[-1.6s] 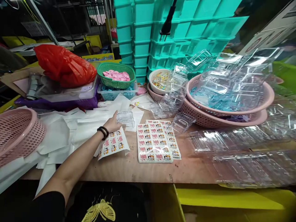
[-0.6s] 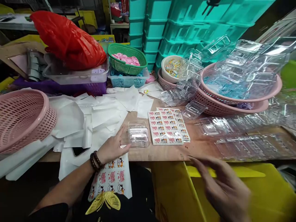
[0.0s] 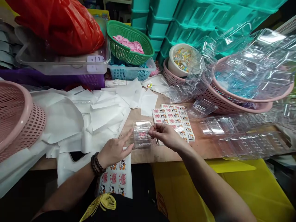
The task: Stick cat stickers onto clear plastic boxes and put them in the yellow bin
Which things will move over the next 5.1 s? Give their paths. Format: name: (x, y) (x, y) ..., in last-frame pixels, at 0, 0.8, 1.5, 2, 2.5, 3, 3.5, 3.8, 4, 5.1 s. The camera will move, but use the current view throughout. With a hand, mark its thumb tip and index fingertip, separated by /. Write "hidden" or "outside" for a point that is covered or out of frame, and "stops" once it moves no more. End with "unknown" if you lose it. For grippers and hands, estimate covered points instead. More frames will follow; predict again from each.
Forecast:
cat sticker sheet: (116, 178) (118, 177) (117, 179) (117, 183) (121, 169) (127, 173) (137, 193) (137, 195) (146, 175) (148, 173)
clear plastic box: hidden hidden hidden (161, 150) (155, 149) (149, 149) (149, 149) (149, 149) (149, 149) (148, 147)
cat sticker: hidden hidden hidden hidden hidden hidden hidden (156, 197) (166, 148) (149, 147)
left hand: (131, 144)/(134, 129) (132, 146)/(135, 128) (136, 150)/(140, 133) (134, 150)/(134, 131) (106, 134)/(104, 127) (119, 160)/(110, 143) (138, 188)/(133, 182) (137, 176)/(132, 173) (136, 166)/(137, 168) (138, 169)/(138, 170)
right hand: (146, 132)/(150, 133) (145, 131)/(150, 133) (156, 135)/(159, 131) (170, 145)/(167, 140) (142, 156)/(134, 148) (143, 175)/(139, 171) (156, 184)/(149, 183) (172, 192)/(167, 195) (171, 150)/(171, 151) (150, 143)/(154, 146)

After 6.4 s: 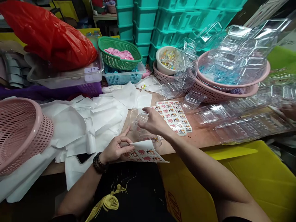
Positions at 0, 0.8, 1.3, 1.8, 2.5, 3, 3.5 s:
cat sticker sheet: (144, 152) (132, 158) (139, 164) (146, 152) (154, 140) stops
cat sticker: hidden hidden hidden (142, 148) (144, 113) (144, 114) (145, 116)
left hand: (135, 147)/(133, 148) (132, 152)/(128, 139) (137, 150)/(137, 155) unknown
right hand: (140, 123)/(143, 111) (136, 152)/(134, 150) (142, 146)/(140, 147) (154, 148)/(146, 149) (144, 112)/(152, 113) (145, 113)/(151, 114) (149, 113)/(152, 108)

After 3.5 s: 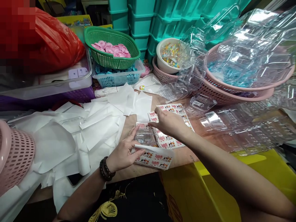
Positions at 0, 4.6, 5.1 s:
cat sticker sheet: (154, 157) (186, 174) (168, 177)
left hand: (144, 151)/(144, 151) (176, 163)/(170, 160) (167, 179)/(162, 161)

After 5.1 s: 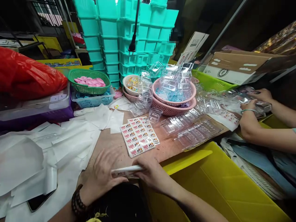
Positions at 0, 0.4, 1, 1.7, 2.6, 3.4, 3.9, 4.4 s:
cat sticker sheet: (127, 171) (114, 169) (104, 158) (80, 166) (91, 169) (98, 196) (111, 171) (112, 171)
clear plastic box: (155, 115) (153, 116) (133, 131) (115, 149) (112, 143) (104, 150) (104, 148) (104, 146)
left hand: (126, 172)/(123, 158) (111, 167)/(114, 167) (98, 155)/(103, 153) (73, 159)/(82, 155) (85, 168)/(88, 164) (98, 189)/(93, 192) (102, 173)/(102, 173) (104, 172)/(104, 173)
right hand: (136, 171)/(134, 169) (151, 119)/(155, 115) (130, 137)/(133, 143) (125, 145)/(125, 144) (121, 157)/(115, 153) (113, 176)/(106, 179) (109, 146)/(116, 149) (107, 147)/(113, 149)

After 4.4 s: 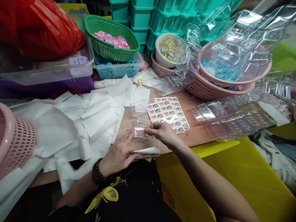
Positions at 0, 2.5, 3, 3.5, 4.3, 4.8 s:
cat sticker sheet: (146, 153) (132, 134) (128, 152) (137, 166) (144, 164) (143, 159)
clear plastic box: hidden (145, 137) (144, 132) (142, 127) stops
left hand: (137, 154)/(137, 154) (133, 133)/(134, 133) (124, 149)/(125, 150) (134, 160)/(132, 142) (140, 162)/(135, 158) (133, 152)/(132, 152)
right hand: (143, 130)/(147, 132) (229, 149)/(229, 147) (153, 136)/(148, 134) (143, 158)/(138, 151) (147, 158)/(145, 162) (154, 123)/(155, 109)

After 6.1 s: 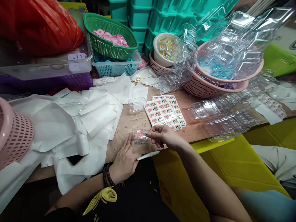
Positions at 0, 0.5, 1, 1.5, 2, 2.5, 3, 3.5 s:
cat sticker sheet: (148, 155) (148, 156) (150, 156) (145, 154) (147, 157) (136, 167) (136, 143) (142, 144)
clear plastic box: (137, 105) (137, 105) (137, 105) (137, 105) (137, 105) (137, 105) (132, 110) (134, 131)
clear plastic box: (141, 137) (141, 137) (143, 136) (147, 126) stops
cat sticker: hidden hidden hidden hidden hidden (159, 145) (143, 88) (158, 122)
left hand: (136, 158)/(140, 158) (136, 159)/(141, 158) (138, 157)/(142, 157) (132, 141)/(135, 149) (144, 150)/(136, 150) (136, 160)/(131, 155) (128, 140)/(126, 141) (132, 142)/(135, 139)
right hand: (144, 133)/(151, 135) (141, 133)/(151, 135) (146, 140)/(143, 126) (150, 149)/(148, 138) (153, 145)/(156, 147) (167, 135)/(162, 132) (141, 105)/(137, 89) (162, 124)/(164, 123)

